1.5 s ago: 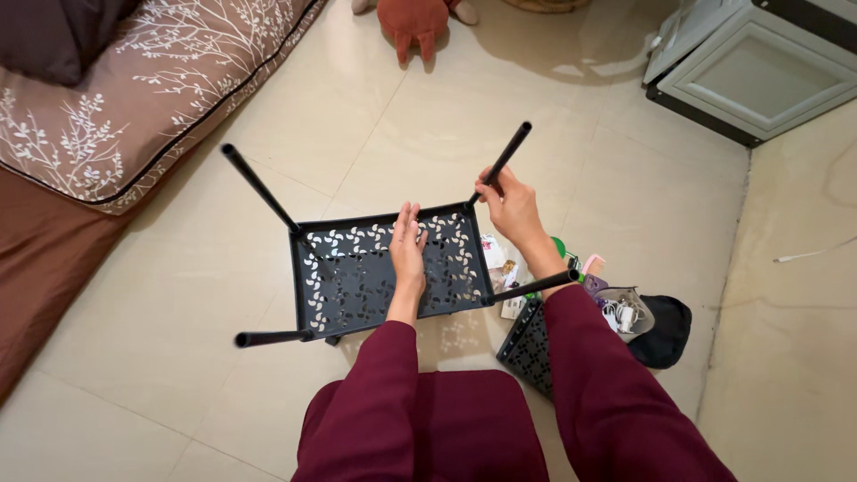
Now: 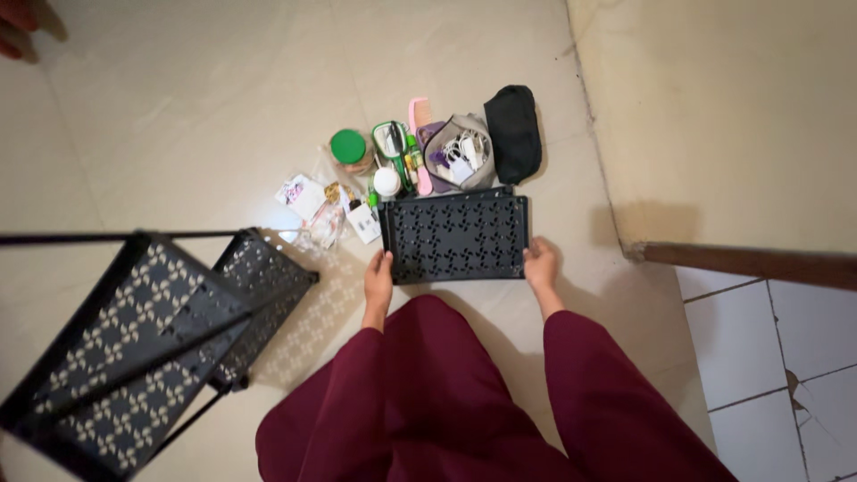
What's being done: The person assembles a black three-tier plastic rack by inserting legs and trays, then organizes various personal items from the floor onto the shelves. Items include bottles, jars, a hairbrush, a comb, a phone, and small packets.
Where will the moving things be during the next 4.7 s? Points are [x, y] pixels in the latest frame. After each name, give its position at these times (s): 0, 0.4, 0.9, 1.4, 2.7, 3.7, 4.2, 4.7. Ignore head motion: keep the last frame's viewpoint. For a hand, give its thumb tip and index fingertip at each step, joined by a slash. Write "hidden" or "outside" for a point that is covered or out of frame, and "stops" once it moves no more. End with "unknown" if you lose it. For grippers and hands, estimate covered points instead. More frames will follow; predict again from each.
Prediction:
black perforated tray with open corner sockets: [457, 240] [462, 243] [439, 189] outside outside [88, 172] [98, 180] [97, 200]
left hand: [387, 252]/[383, 247] [397, 264]/[390, 256] [317, 319]/[307, 294] outside outside outside outside outside
right hand: [523, 244]/[532, 231] [531, 260]/[534, 243] [536, 241]/[541, 222] outside outside outside outside outside

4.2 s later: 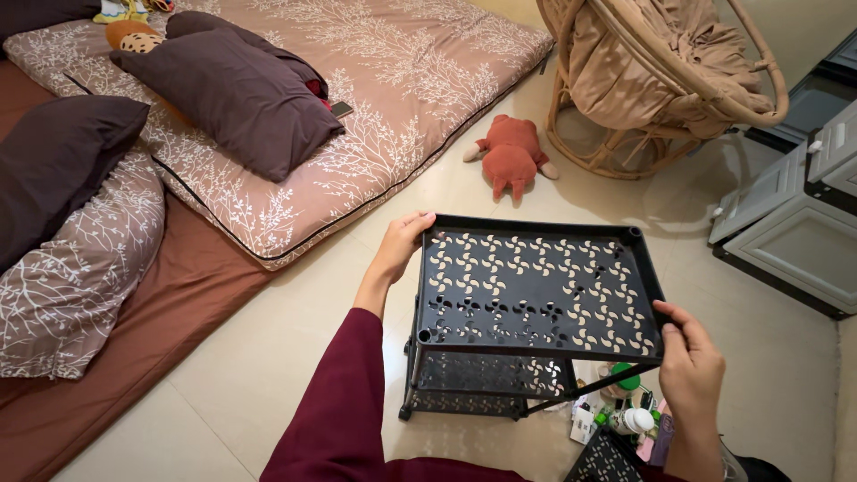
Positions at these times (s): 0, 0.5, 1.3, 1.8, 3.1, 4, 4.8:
black perforated tray with open corner sockets: [536, 291] [540, 297] [493, 297] [487, 291] [541, 297] [544, 297] [537, 311]
left hand: [429, 218]/[440, 222] [468, 179]/[462, 162] [602, 253]/[588, 250] [601, 250]/[590, 244] [652, 380]/[660, 359] [647, 383]/[661, 361] outside
right hand: [669, 325]/[660, 306] [665, 337]/[660, 320] [603, 276]/[600, 260] [589, 267]/[581, 255] [627, 375]/[629, 360] [627, 375]/[632, 362] outside

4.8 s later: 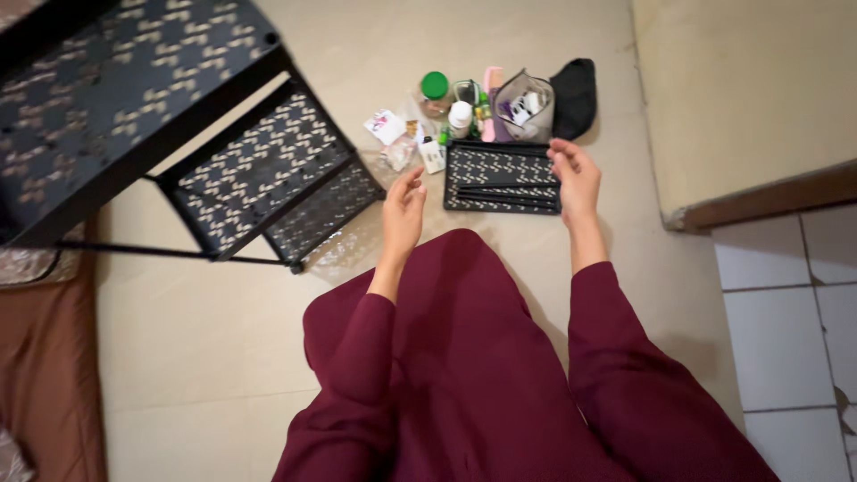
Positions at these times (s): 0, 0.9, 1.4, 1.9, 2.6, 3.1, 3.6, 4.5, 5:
black rack pole: hidden [503, 176] [499, 101] outside outside outside outside stops
black rack pole: hidden hidden hidden hidden hidden hidden hidden [481, 162] outside
left hand: [423, 189]/[421, 169] [431, 197]/[432, 194] [395, 156]/[398, 144] [238, 88]/[221, 66] [281, 67]/[273, 45] [346, 155]/[340, 141] [349, 191]/[345, 178] [324, 234]/[318, 226] [193, 279]/[202, 249]
right hand: [556, 155]/[554, 144] [508, 184]/[508, 184] [491, 115]/[497, 102] outside outside [270, 93]/[268, 48] [433, 84]/[425, 74] [473, 174]/[474, 169] outside

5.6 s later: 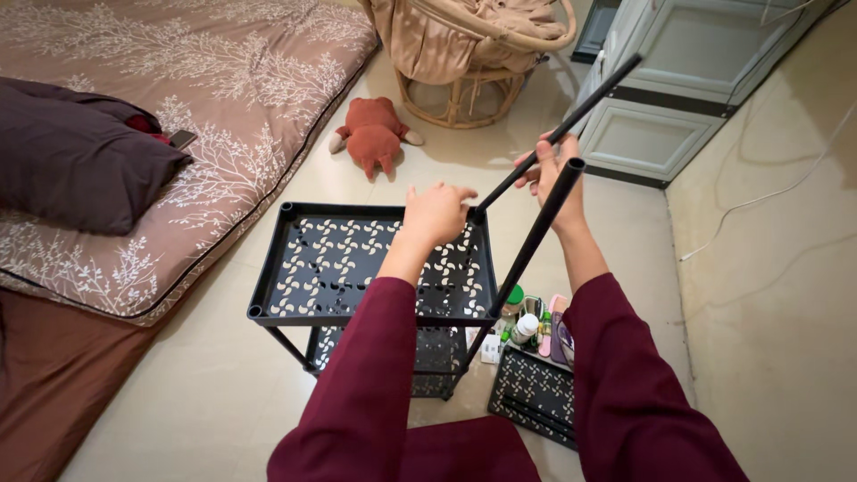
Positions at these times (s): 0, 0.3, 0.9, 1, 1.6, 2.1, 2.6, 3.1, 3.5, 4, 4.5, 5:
black rack pole: [557, 134] [528, 123] [515, 130] [506, 129] [505, 128] [471, 106] stops
black rack pole: hidden hidden hidden hidden hidden hidden [551, 430] [540, 433] [632, 385] [458, 250] [280, 176] [224, 195]
left hand: [464, 206]/[473, 195] [456, 219]/[471, 205] [457, 220]/[471, 205] [458, 219]/[472, 206] [461, 215]/[468, 199] [519, 375]/[535, 365] [519, 392]/[525, 396] [495, 391]/[499, 396] [532, 357]/[551, 357] [224, 339]/[272, 306] [224, 282]/[264, 265] [265, 274]/[275, 257]
right hand: [546, 139]/[545, 139] [511, 150]/[515, 143] [495, 157]/[499, 154] [491, 158]/[495, 154] [491, 162]/[490, 160] [573, 296]/[563, 290] [574, 436]/[571, 431] [551, 440]/[552, 436] [600, 370]/[604, 362] [396, 270]/[407, 249] [272, 214]/[274, 200] [234, 248]/[234, 226]

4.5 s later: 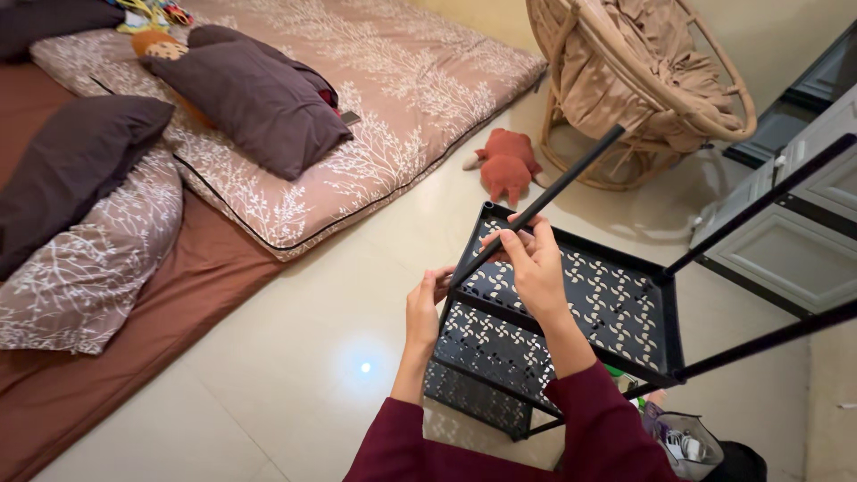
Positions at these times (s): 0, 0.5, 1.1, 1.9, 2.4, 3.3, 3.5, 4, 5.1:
black rack pole: [538, 205] [505, 206] [479, 194] stops
black rack pole: outside outside outside outside outside outside [657, 175] [533, 127] [509, 106]
left hand: [424, 271]/[454, 268] [459, 278]/[468, 266] [434, 315]/[444, 297] outside/[568, 479] outside [416, 381]/[476, 334] [364, 248]/[403, 227] [461, 191]/[473, 190] [344, 237]/[382, 217]
right hand: [509, 233]/[512, 221] [481, 252]/[489, 233] [564, 309]/[563, 286] outside outside outside [611, 176]/[627, 162] [525, 130]/[534, 123] [620, 274]/[621, 245]

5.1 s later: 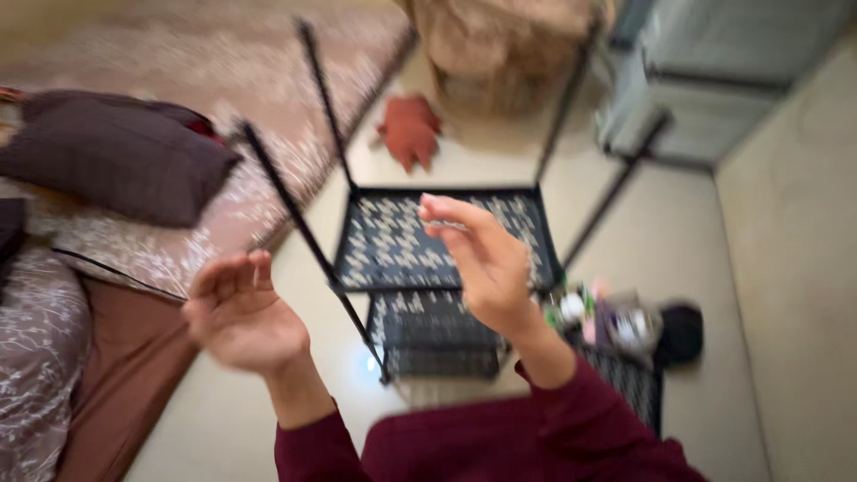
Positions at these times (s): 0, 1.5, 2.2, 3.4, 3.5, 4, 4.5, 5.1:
black perforated tray with capped corners: [624, 386] [611, 443] [782, 412] [427, 175] [426, 185] [429, 197] [419, 200] [418, 206]
left hand: [184, 311]/[215, 274] [553, 421]/[540, 409] [627, 467]/[592, 372] [273, 167]/[280, 168] [275, 176]/[282, 176] [281, 207]/[289, 202] [278, 206]/[298, 214] [275, 225]/[301, 246]
right hand: [453, 236]/[441, 209] outside outside [591, 235]/[579, 226] [586, 237]/[575, 229] [579, 242]/[570, 242] [567, 268]/[552, 282] [571, 261]/[552, 263]

